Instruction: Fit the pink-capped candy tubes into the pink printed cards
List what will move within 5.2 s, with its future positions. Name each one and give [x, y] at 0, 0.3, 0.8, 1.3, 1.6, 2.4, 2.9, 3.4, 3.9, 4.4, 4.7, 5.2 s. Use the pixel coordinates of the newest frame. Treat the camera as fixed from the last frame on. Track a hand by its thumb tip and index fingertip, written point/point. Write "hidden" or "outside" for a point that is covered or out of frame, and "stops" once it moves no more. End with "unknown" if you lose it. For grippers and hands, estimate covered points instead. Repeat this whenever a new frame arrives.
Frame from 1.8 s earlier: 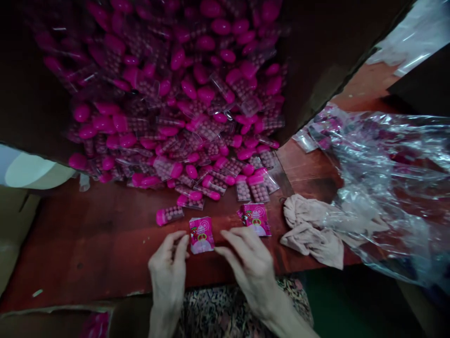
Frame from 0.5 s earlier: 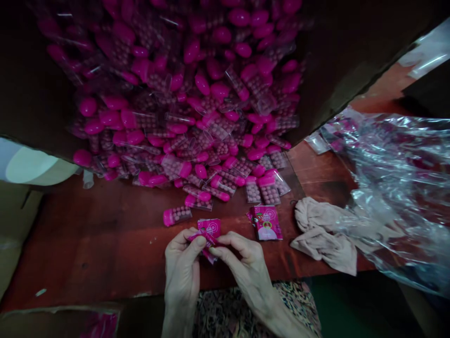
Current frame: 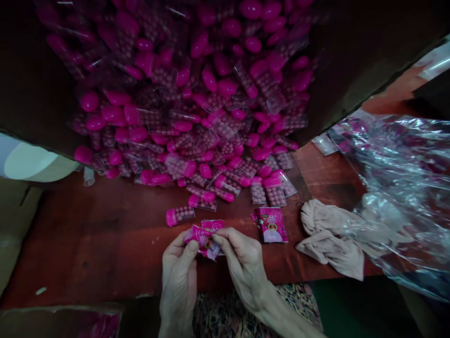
pink printed card sleeve: [204, 241] [187, 240] [151, 241] [151, 238] [157, 235] [173, 229] [178, 226] [185, 224] [187, 223] [189, 221] [190, 220] [193, 217]
pink-capped candy tube: [180, 215] [180, 215] [180, 215] [175, 210] [199, 217] [209, 230] [211, 228] [215, 226] [213, 227] [215, 228] [215, 226] [217, 223]
left hand: [197, 237]/[197, 229] [183, 233]/[182, 229] [144, 234]/[144, 232] [144, 232]/[142, 229] [152, 226]/[149, 226] [168, 223]/[165, 224] [173, 220]/[170, 220] [182, 219]/[181, 219] [184, 221]/[182, 219] [187, 217]/[185, 216] [189, 216]/[186, 214] [192, 214]/[189, 212]
right hand: [218, 235]/[211, 241] [197, 231]/[194, 242] [185, 228]/[168, 209] [175, 218]/[174, 211] [198, 228]/[193, 220] [212, 238]/[208, 227] [214, 234]/[211, 224] [215, 232]/[213, 222] [215, 234]/[211, 225] [214, 234]/[213, 223] [217, 231]/[214, 222] [217, 228]/[215, 221]

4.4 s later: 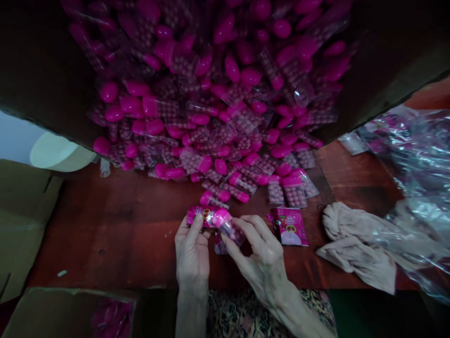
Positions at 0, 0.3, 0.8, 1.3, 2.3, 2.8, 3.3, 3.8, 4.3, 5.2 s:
pink printed card sleeve: [204, 217] [205, 216] [208, 213] [210, 209] [207, 212] [204, 211] [208, 214] [214, 211] [218, 210] [220, 211]
pink-capped candy tube: [229, 225] [230, 224] [232, 220] [232, 217] [235, 221] [234, 229] [237, 237] [239, 233] [242, 230] [244, 230]
left hand: [202, 213]/[200, 212] [204, 212]/[201, 210] [207, 210]/[204, 207] [210, 207]/[206, 206] [209, 211]/[208, 206] [213, 212]/[211, 209] [222, 219]/[213, 208] [223, 217]/[216, 208] [232, 217]/[231, 213] [230, 218]/[230, 216]
right hand: [230, 232]/[230, 220] [233, 229]/[231, 220] [232, 226]/[231, 219] [233, 224]/[233, 217] [236, 227]/[237, 215] [237, 235]/[235, 223] [238, 240]/[234, 230] [240, 236]/[237, 223] [241, 233]/[242, 222] [243, 234]/[245, 220]

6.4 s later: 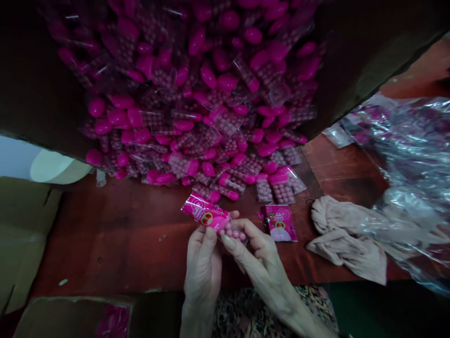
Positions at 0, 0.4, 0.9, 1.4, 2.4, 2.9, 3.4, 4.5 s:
pink printed card sleeve: [205, 213] [212, 220] [204, 221] [201, 228] [214, 223] [215, 224] [227, 234] [208, 242]
pink-capped candy tube: [229, 228] [237, 239] [227, 239] [224, 245] [231, 241] [230, 249] [235, 244] [218, 250]
left hand: [213, 224]/[223, 216] [224, 233]/[234, 226] [215, 233]/[221, 224] [205, 241]/[218, 220] [221, 233]/[242, 228] [215, 229]/[241, 230] [230, 243]/[250, 240] [209, 250]/[221, 232]
right hand: [226, 236]/[222, 234] [231, 244]/[228, 239] [227, 251]/[218, 243] [225, 253]/[223, 271] [232, 254]/[223, 238] [228, 257]/[218, 255] [237, 252]/[223, 259] [219, 259]/[211, 262]

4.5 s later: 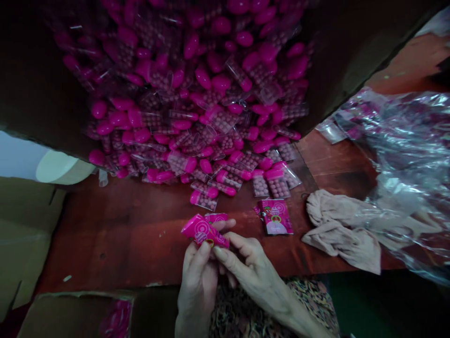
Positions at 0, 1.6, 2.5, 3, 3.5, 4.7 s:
pink printed card sleeve: [217, 223] [217, 223] [210, 229] [203, 227] [201, 223] [185, 210]
left hand: [206, 240]/[218, 224] [116, 279]/[110, 268] [207, 238]/[209, 236] [197, 224]/[195, 225] [197, 217]/[196, 217] [173, 201]/[171, 200]
right hand: [215, 249]/[208, 253] [214, 279]/[206, 262] [216, 246]/[205, 241] [204, 233]/[206, 247] [207, 223]/[202, 230] unknown

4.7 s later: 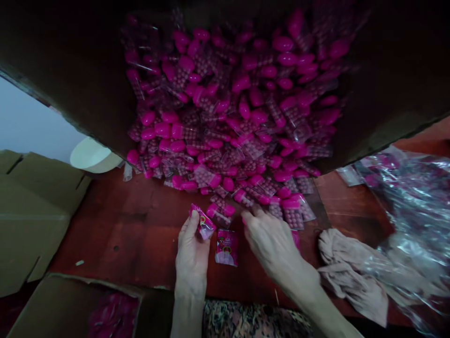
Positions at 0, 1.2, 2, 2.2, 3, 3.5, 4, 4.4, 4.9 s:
pink printed card sleeve: [204, 222] [207, 218] [217, 215] [215, 216] [211, 214] [211, 214] [218, 219] [188, 246] hidden
pink-capped candy tube: hidden [222, 248] [227, 242] [227, 242] [229, 231] [227, 232] [226, 232] [197, 255] hidden
left hand: [197, 211]/[197, 211] [202, 209]/[203, 211] [217, 218]/[221, 212] [223, 222]/[223, 217] [219, 217]/[229, 218] [219, 224]/[229, 221] [219, 228]/[233, 228] [185, 259]/[194, 259] [191, 255]/[191, 247]

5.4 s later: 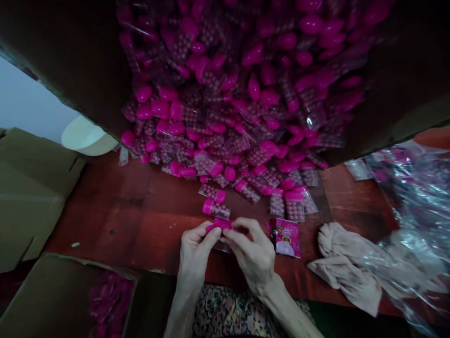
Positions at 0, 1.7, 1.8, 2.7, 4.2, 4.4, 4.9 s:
pink printed card sleeve: [220, 230] [214, 210] [210, 210] [209, 206] [234, 208] [236, 211] [233, 212]
pink-capped candy tube: hidden hidden hidden [230, 242] [243, 241] stops
left hand: [222, 228]/[226, 229] [208, 198]/[210, 200] [203, 197]/[207, 199] [198, 193]/[209, 198] [238, 216]/[239, 204] [240, 218]/[241, 206] [239, 220]/[242, 218]
right hand: [226, 234]/[223, 229] [267, 226]/[254, 215] [244, 215]/[233, 199] [228, 232]/[237, 225] [235, 238]/[244, 196] [237, 234]/[255, 193] [236, 236]/[255, 192]

